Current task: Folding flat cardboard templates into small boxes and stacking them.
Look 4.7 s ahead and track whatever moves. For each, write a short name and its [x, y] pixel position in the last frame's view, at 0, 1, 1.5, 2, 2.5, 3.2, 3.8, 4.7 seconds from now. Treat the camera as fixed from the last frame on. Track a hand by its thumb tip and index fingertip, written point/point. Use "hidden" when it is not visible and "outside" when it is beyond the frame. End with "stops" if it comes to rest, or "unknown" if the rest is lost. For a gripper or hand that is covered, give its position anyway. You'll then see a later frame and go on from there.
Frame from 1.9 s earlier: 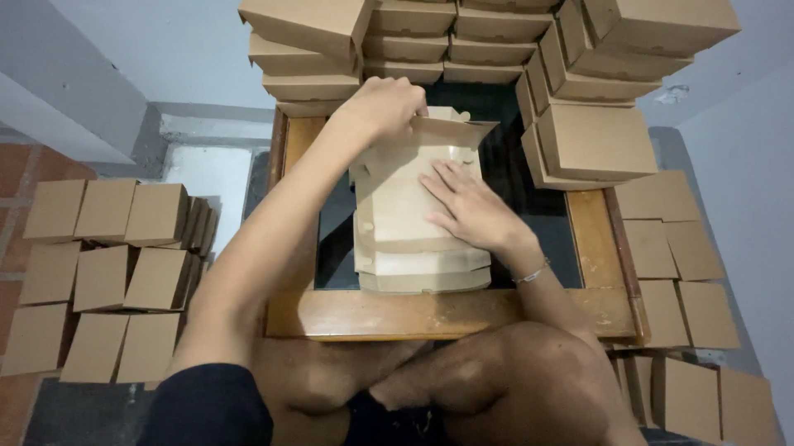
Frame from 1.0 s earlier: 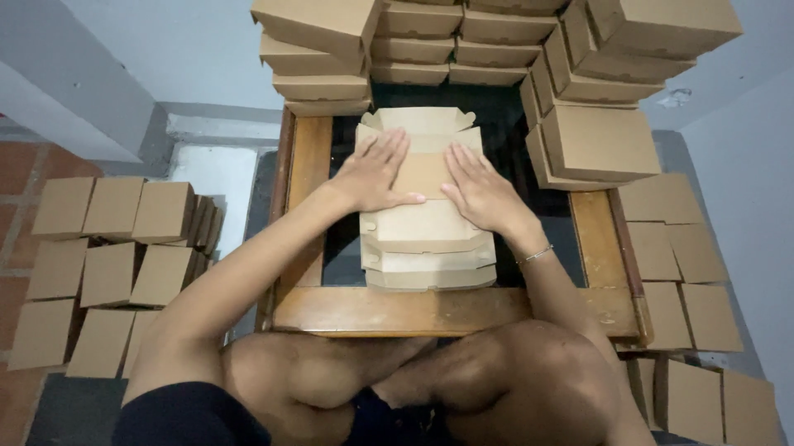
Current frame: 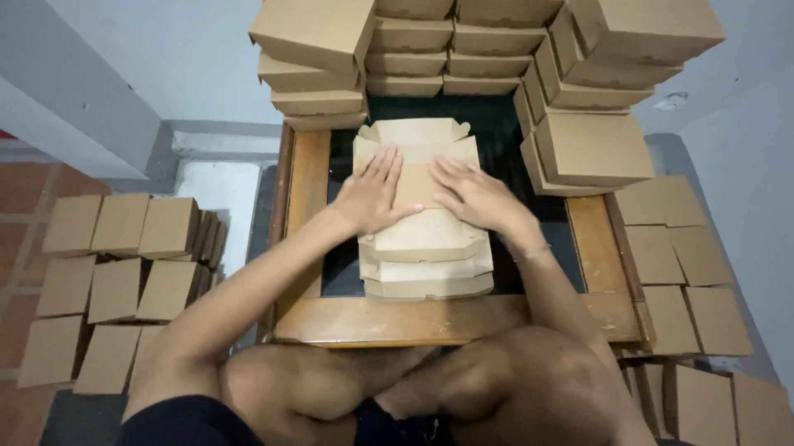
left hand: [425, 212]/[402, 158] [420, 219]/[395, 155] [421, 224]/[400, 159] [438, 237]/[417, 169] [442, 240]/[424, 170] [438, 240]/[416, 166] [432, 163]/[424, 162] [434, 233]/[441, 183]
right hand: [435, 196]/[425, 165] [436, 196]/[432, 178] [446, 187]/[450, 166] [426, 194]/[419, 174] [444, 191]/[440, 175] [431, 198]/[421, 191] [415, 233]/[406, 213] [435, 219]/[418, 236]

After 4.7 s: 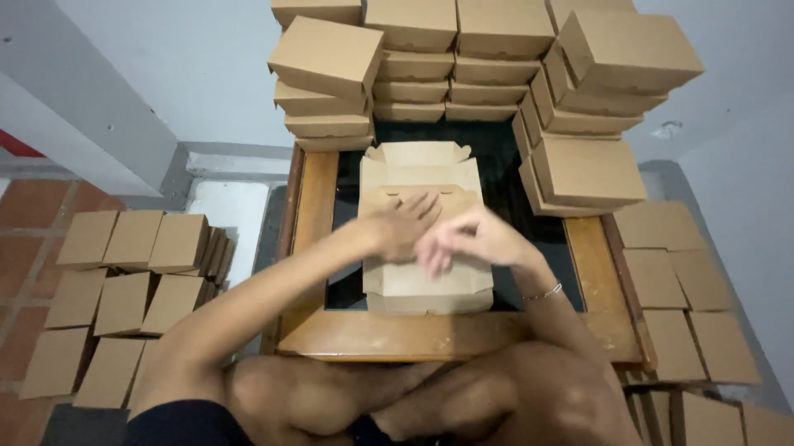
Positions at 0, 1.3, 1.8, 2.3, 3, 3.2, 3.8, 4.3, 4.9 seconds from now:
flat brown cardboard box template: [424, 224] [422, 233] [426, 230] [425, 228] [425, 229] [426, 228] [425, 226] [419, 166] [442, 191]
left hand: [433, 255]/[441, 209] [437, 266]/[446, 243] [418, 242]/[410, 196] [418, 231]/[394, 190] [461, 236]/[451, 192] [436, 227]/[426, 185] [404, 196]/[394, 196] [360, 169]/[367, 173] [410, 204]/[404, 210]
right hand: [434, 240]/[417, 256] [387, 217]/[381, 193] [436, 212]/[429, 198] [446, 209]/[442, 206] [449, 192]/[457, 203] [449, 193]/[458, 203] [472, 171]/[469, 184] [480, 175]/[453, 188] [501, 192]/[485, 217]

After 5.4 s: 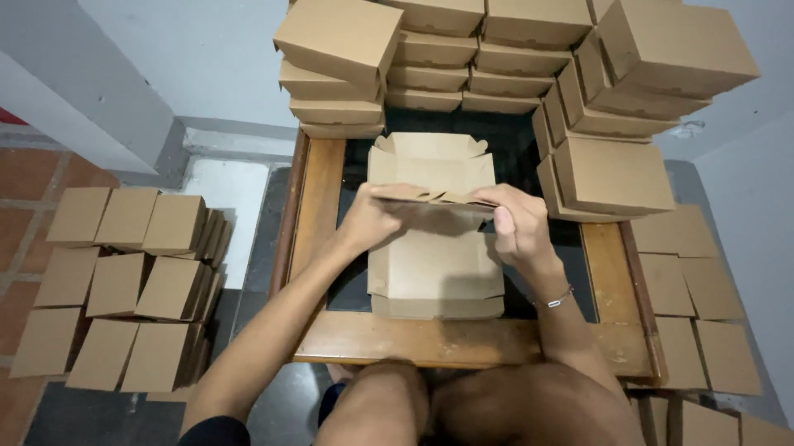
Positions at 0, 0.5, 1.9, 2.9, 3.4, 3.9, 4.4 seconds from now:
flat brown cardboard box template: [437, 202] [407, 209] [434, 257] [434, 260] [428, 261] [417, 261] [428, 268]
left hand: [414, 214]/[426, 190] [398, 196]/[409, 183] [396, 184]/[411, 171] [395, 207]/[403, 197] [396, 202]/[396, 198] [390, 200]/[394, 187] [403, 211]/[397, 191]
right hand: [506, 206]/[471, 199] [461, 230]/[435, 205] [449, 188]/[453, 173] [441, 215]/[433, 194] [437, 231]/[437, 200] [449, 219]/[458, 195] [466, 218]/[476, 189]

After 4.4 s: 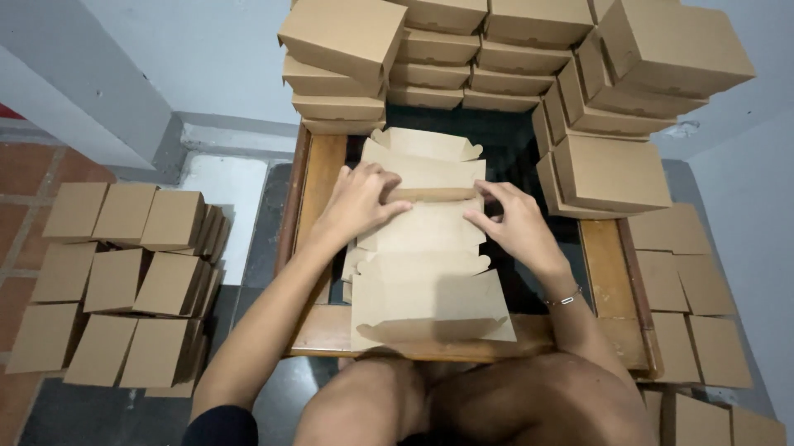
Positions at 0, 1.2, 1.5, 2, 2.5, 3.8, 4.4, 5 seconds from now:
flat brown cardboard box template: [428, 263] [477, 170] [476, 191] [469, 203] [471, 201] [467, 201] [458, 198] [455, 195]
left hand: [404, 206]/[398, 187] [385, 190]/[400, 165] [401, 201]/[407, 189] [414, 234]/[384, 229] [387, 218]/[392, 209] [395, 204]/[385, 207] [390, 236]/[388, 229] [390, 214]/[384, 208]
right hand: [466, 214]/[475, 185] [472, 196]/[479, 163] [427, 266]/[402, 230] [414, 273]/[402, 246] [403, 268]/[393, 232] [436, 250]/[440, 236] [434, 226]/[435, 224] [428, 232]/[416, 227]

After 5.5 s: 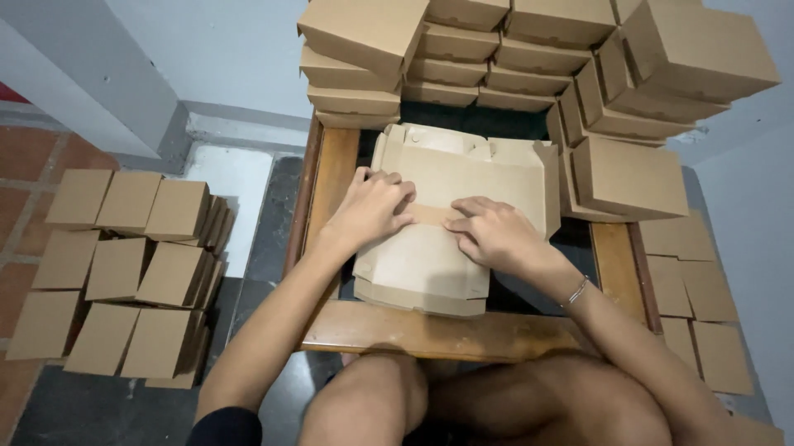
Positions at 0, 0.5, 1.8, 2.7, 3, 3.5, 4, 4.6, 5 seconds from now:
flat brown cardboard box template: [471, 195] [479, 192] [437, 197] [431, 183] [431, 181] [430, 184] [408, 182] [402, 180] [403, 173]
left hand: [412, 222]/[407, 202] [430, 211]/[420, 204] [421, 242]/[413, 228] [423, 232]/[411, 230] [424, 232]/[420, 225] [425, 229]/[429, 223] [401, 225]/[402, 226] [426, 252]/[427, 221] [433, 212]/[420, 219]
right hand: [459, 236]/[451, 229] [476, 251]/[484, 237] [450, 251]/[451, 247] [446, 221]/[447, 219] [442, 232]/[441, 233] [459, 238]/[459, 241] [448, 261]/[454, 234] [445, 255]/[448, 234] [457, 220]/[460, 225]

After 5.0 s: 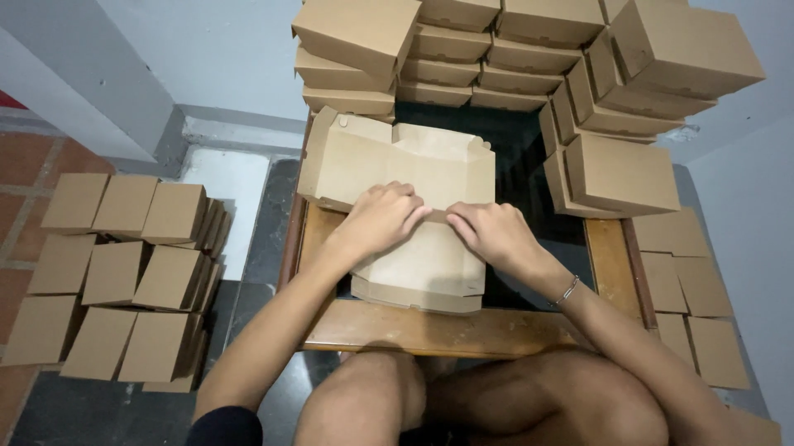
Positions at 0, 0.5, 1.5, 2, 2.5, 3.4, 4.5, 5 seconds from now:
flat brown cardboard box template: [397, 172] [397, 171] [395, 174] [381, 182] [377, 185] [376, 187] [444, 153] [520, 173]
left hand: [428, 210]/[415, 218] [417, 207]/[412, 196] [417, 218]/[417, 220] [393, 230]/[397, 232] [429, 237]/[431, 239] [441, 231]/[441, 237] [484, 263]/[507, 221] [495, 302]/[513, 269]
right hand: [452, 217]/[455, 223] [466, 220]/[455, 198] [453, 233]/[442, 221] [453, 237]/[454, 231] [467, 246]/[469, 255] [461, 243]/[463, 250] [498, 181]/[486, 196] [529, 109]/[610, 94]

